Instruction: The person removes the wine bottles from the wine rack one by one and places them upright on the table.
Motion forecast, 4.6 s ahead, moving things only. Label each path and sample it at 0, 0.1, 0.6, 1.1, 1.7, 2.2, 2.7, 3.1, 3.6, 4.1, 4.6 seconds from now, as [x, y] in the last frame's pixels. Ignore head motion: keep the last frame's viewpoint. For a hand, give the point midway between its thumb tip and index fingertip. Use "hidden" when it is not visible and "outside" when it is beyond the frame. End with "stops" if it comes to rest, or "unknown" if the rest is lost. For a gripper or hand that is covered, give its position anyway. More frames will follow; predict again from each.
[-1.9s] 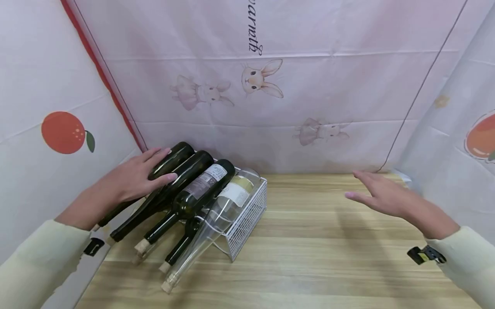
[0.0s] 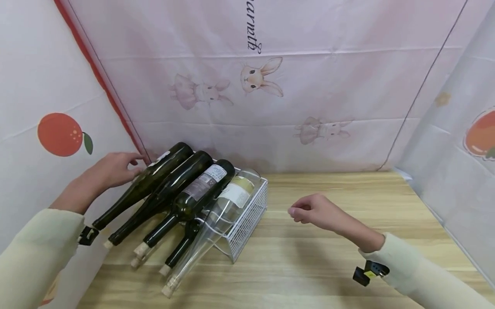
left hand: [141, 164] [140, 164] [136, 163] [134, 165] [136, 172] [136, 176] unknown
right hand: [286, 211] [282, 213] [266, 219] [255, 219] [245, 219] [241, 219] [241, 219] [242, 217] [243, 215] [245, 212] [250, 210]

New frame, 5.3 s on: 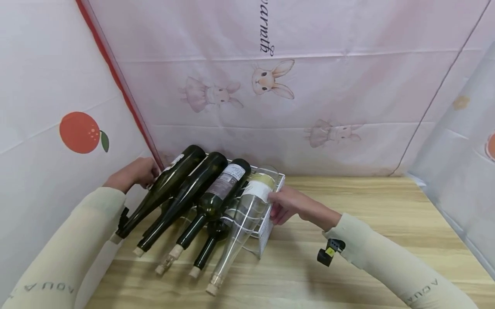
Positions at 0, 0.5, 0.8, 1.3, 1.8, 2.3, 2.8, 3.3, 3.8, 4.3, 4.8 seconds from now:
white wire wine rack: [220, 205] [223, 203] [226, 202] [232, 199] [237, 197] [241, 195] [246, 193] [250, 191] [257, 190] [262, 189] [261, 189]
dark green tapered wine bottle: [170, 179] [173, 181] [176, 181] [182, 182] [189, 182] [194, 182] [201, 179] [206, 180] [211, 180] [216, 180] [216, 179]
dark green tapered wine bottle: [192, 190] [196, 190] [200, 190] [208, 190] [216, 189] [221, 187] [229, 184] [234, 183] [240, 184] [245, 183] [246, 183]
left hand: [150, 181] [153, 182] [155, 182] [164, 185] [172, 186] [177, 186] [182, 185] [188, 184] [193, 184] [197, 185] [197, 185]
right hand: [267, 208] [272, 204] [276, 202] [285, 197] [292, 194] [297, 193] [302, 191] [305, 189] [312, 186] [317, 185] [318, 184]

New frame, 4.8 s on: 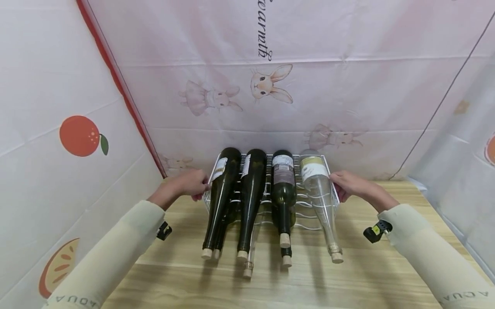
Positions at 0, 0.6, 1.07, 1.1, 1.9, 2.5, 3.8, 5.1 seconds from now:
left hand: [205, 191] [207, 189] [208, 188] [208, 188] [208, 187] [207, 187] [208, 188] [222, 175]

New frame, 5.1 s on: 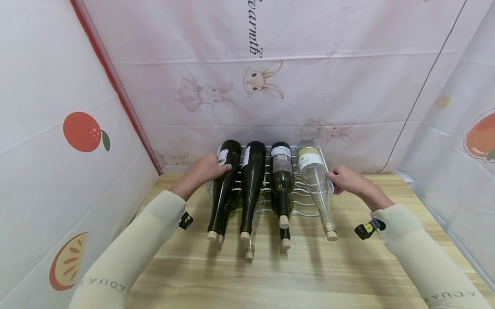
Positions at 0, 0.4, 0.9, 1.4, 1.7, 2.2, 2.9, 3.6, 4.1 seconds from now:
dark green tapered wine bottle: [224, 175] [224, 175] [225, 175] [225, 174] [224, 174] [224, 171] [221, 166] [218, 160] [218, 155]
left hand: [220, 169] [228, 172] [231, 179] [230, 180] [230, 179] [228, 175] [225, 168] [219, 162] [215, 157]

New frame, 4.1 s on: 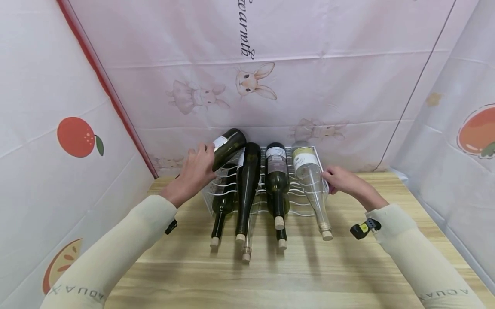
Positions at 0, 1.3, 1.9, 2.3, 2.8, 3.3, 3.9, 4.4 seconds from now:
dark green tapered wine bottle: [213, 157] [221, 152] [230, 150] [238, 150] [247, 151] [257, 152] [270, 156] [278, 155]
left hand: [209, 159] [221, 147] [232, 148] [242, 147] [252, 150] [263, 154] [277, 160] [284, 163]
right hand: [319, 178] [320, 180] [320, 164] [308, 161] [296, 162] [286, 157] [280, 157] [280, 156]

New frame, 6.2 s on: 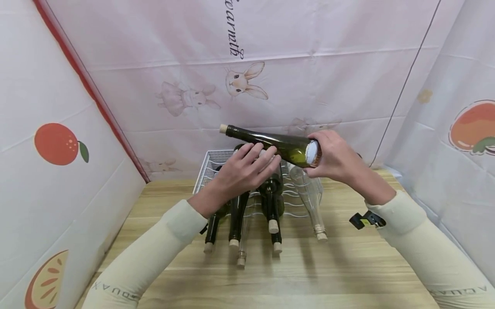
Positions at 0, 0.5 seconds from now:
dark green tapered wine bottle: [299, 151] [315, 141]
left hand: [270, 160] [258, 157]
right hand: [304, 154] [317, 146]

